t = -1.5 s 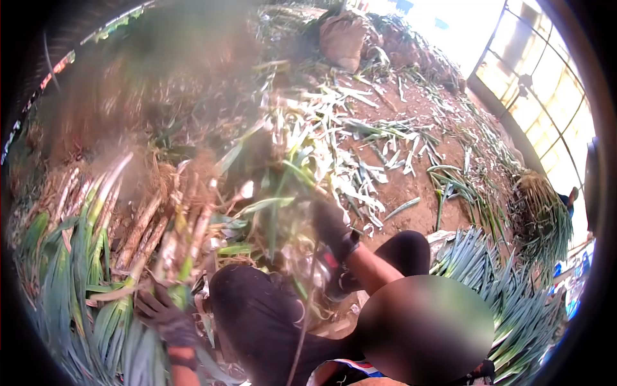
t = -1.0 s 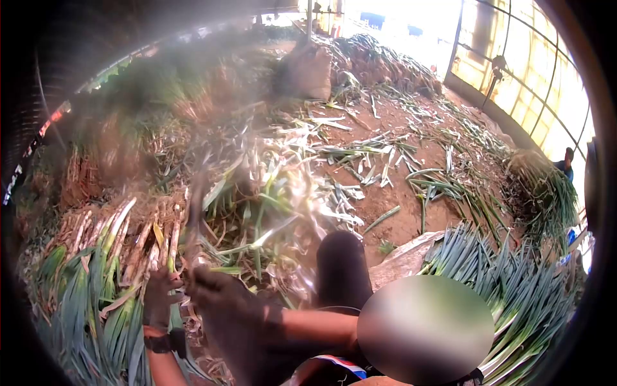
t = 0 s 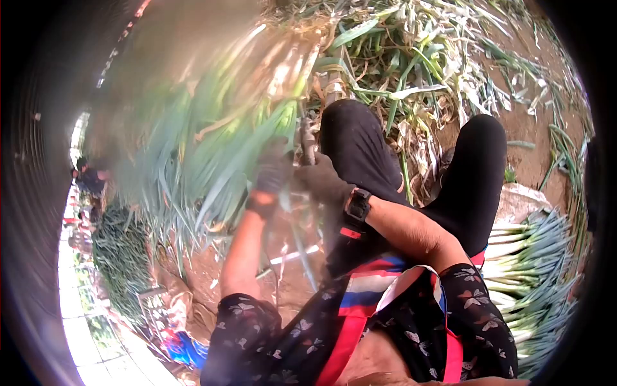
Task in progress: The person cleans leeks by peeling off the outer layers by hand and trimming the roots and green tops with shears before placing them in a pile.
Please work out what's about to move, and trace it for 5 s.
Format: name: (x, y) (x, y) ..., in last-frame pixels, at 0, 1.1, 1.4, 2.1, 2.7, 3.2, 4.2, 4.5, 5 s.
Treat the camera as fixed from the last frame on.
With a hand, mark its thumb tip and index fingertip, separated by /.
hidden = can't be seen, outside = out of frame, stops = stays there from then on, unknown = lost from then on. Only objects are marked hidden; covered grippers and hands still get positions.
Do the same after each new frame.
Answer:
wooden-handled cutting tool: (308, 143) (305, 158) (309, 150) (307, 157) (303, 154) (328, 141) (299, 144) (299, 146) (302, 159)
leek: (287, 114) (295, 122) (294, 136) (290, 172) (281, 179) (299, 132) (315, 136) stops
leek: hidden hidden hidden hidden hidden hidden (267, 104) (270, 104) (286, 117)
left hand: (291, 152)/(286, 141) (294, 154)/(282, 146) (291, 173)/(281, 166) (297, 214)/(290, 195) (285, 227)/(292, 215) (302, 171)/(302, 157) (254, 66)/(253, 62) (274, 115)/(261, 110) (286, 134)/(278, 117)
right hand: (295, 174)/(294, 166) (295, 186)/(298, 178) (297, 178)/(299, 171) (296, 180)/(298, 177) (295, 184)/(295, 173) (307, 174)/(309, 160) (295, 183)/(297, 142) (295, 184)/(298, 143) (296, 191)/(297, 172)

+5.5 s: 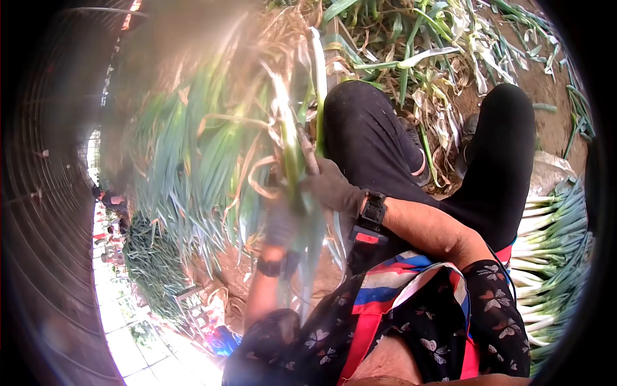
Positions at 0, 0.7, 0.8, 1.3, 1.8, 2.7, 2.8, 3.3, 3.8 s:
wooden-handled cutting tool: (307, 148) (296, 146) (293, 144) (300, 164) (300, 166) (322, 155) (308, 161) (303, 159) (308, 155)
leek: (292, 159) (295, 192) (296, 192) (279, 213) (290, 210) (319, 120) (319, 129) stops
slender leek: hidden hidden hidden hidden hidden hidden hidden (266, 98) (278, 95)
left hand: (306, 203)/(299, 189) (312, 228)/(302, 225) (313, 231)/(304, 226) (290, 231)/(287, 215) (303, 255)/(312, 245) (309, 161)/(312, 159) (304, 168)/(305, 163) (274, 133)/(265, 124) (283, 100)/(270, 93)
right hand: (301, 181)/(299, 168) (296, 178)/(293, 167) (293, 176)/(291, 166) (302, 201)/(299, 169) (304, 198)/(301, 187) (311, 194)/(311, 182) (306, 198)/(306, 189) (300, 195)/(306, 192) (300, 190)/(301, 185)

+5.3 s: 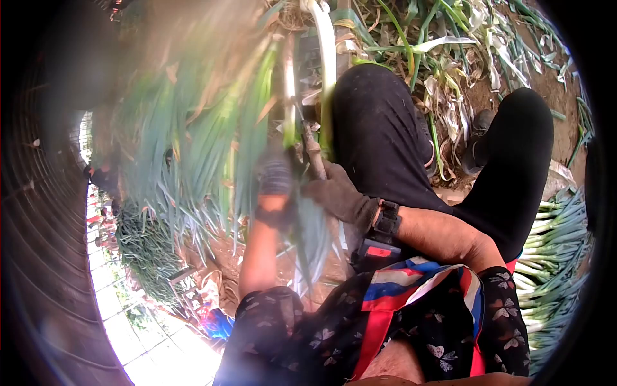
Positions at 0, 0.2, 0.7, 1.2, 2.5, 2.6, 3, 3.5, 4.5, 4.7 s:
wooden-handled cutting tool: (312, 148) (308, 162) (309, 149) (306, 118) (293, 144) (298, 135) (299, 143) (298, 149) (305, 143) (307, 137)
slender leek: (289, 135) (287, 136) (288, 141) (286, 133) (246, 100) (260, 97) (280, 126) (279, 113) (288, 126) (294, 147)
left hand: (289, 148)/(286, 144) (283, 147)/(282, 150) (277, 141)/(268, 139) (296, 146)/(296, 140) (257, 110)/(260, 112) (269, 103)/(260, 102) (286, 132)/(279, 126) (280, 122)/(278, 111) (294, 148)/(284, 141) (303, 168)/(293, 160)
right hand: (305, 190)/(307, 184) (305, 203)/(309, 196) (303, 189)/(305, 184) (294, 156)/(292, 152) (289, 182)/(288, 166) (290, 178)/(290, 164) (295, 178)/(297, 169) (294, 192)/(297, 176) (296, 184)/(296, 168) (299, 179)/(297, 164)

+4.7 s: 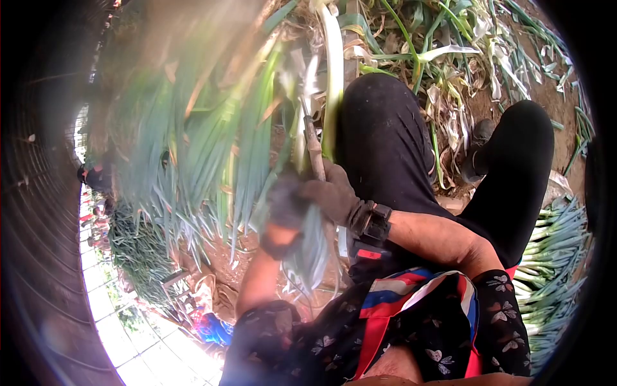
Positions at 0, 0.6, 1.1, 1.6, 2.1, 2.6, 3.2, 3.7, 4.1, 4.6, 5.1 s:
wooden-handled cutting tool: (313, 145) (308, 161) (313, 145) (296, 123) (310, 152) (318, 132) (313, 143) (337, 133) (303, 142) (303, 131) (306, 145)
slender leek: (298, 154) (282, 172) (285, 169) (287, 160) (290, 138) (314, 170) (313, 162) (247, 204) (298, 164) (306, 136) (306, 136)
leek: hidden hidden hidden hidden hidden hidden hidden hidden (262, 84) (265, 80) (278, 104)
left hand: (306, 176)/(297, 167) (300, 185)/(290, 179) (294, 198)/(287, 192) (290, 195)/(288, 190) (284, 160)/(277, 152) (310, 197)/(301, 188) (313, 199)/(301, 191) (284, 170)/(282, 161) (289, 159)/(287, 152) (279, 99)/(260, 97) (280, 137)/(273, 131)
right hand: (305, 188)/(302, 172) (306, 201)/(299, 183) (303, 186)/(299, 174) (285, 168)/(289, 162) (306, 193)/(304, 177) (302, 171)/(300, 164) (304, 175)/(304, 177) (315, 180)/(310, 160) (289, 191)/(288, 184) (291, 174)/(290, 170) (295, 188)/(292, 182)

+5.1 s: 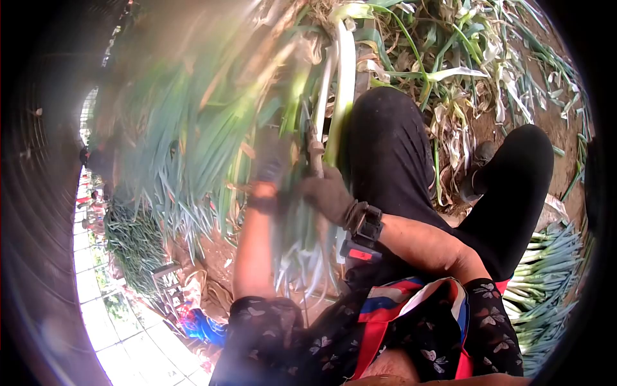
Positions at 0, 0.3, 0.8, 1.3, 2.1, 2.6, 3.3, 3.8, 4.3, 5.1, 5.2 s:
wooden-handled cutting tool: (315, 148) (307, 148) (305, 153) (303, 164) (325, 129) (317, 136) (298, 117) (320, 122) (328, 120) (308, 131) (318, 127)
leek: (292, 106) (299, 100) (297, 100) (302, 118) (306, 139) (291, 161) (294, 171) (298, 165) (304, 151) (301, 156) (313, 146)
left hand: (289, 139)/(283, 132) (292, 128)/(292, 119) (288, 103)/(275, 101) (258, 20)/(245, 17) (306, 164)/(305, 152) (292, 183)/(295, 172) (291, 187)/(298, 182) (299, 190)/(294, 186) (300, 188)/(297, 179) (284, 3)/outside outside
right hand: (300, 187)/(298, 181) (298, 185)/(299, 183) (299, 198)/(301, 189) (303, 195)/(303, 193) (307, 163)/(301, 159) (304, 171)/(301, 170) (285, 150)/(289, 151) (301, 152)/(301, 158) (307, 156)/(305, 153) (301, 173)/(302, 171) (302, 164)/(305, 164)

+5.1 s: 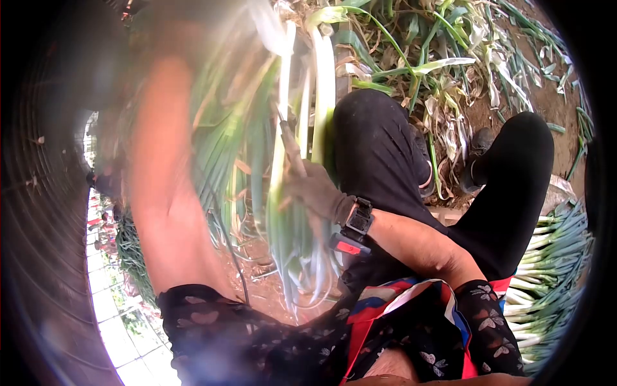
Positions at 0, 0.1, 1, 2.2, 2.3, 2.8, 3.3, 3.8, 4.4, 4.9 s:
wooden-handled cutting tool: (290, 145) (298, 140) (305, 122) (280, 168) (283, 171) (293, 157) (298, 144) (288, 138) (287, 156) (288, 153)
leek: (278, 174) (286, 163) (288, 152) (285, 159) stops
thick leek: (234, 121) (234, 121) (234, 121) (241, 125) (247, 127) (268, 135) (286, 166) (283, 198) (265, 195) (288, 199)
left hand: (249, 23)/(245, 16) outside (282, 165)/(284, 156) (243, 134)/(240, 127) (248, 135)/(247, 126) (271, 146)/(266, 135) (281, 196)/(275, 193) (292, 228)/(282, 224) (281, 221)/(283, 212) (293, 233)/(288, 226)
right hand: (287, 186)/(288, 183) (287, 177)/(290, 177) (282, 158)/(280, 155) (280, 206)/(281, 197) (281, 208)/(284, 200) (285, 197)/(284, 188) (287, 179)/(289, 178) (276, 175)/(278, 177) (284, 191)/(284, 191) (283, 186)/(283, 186)

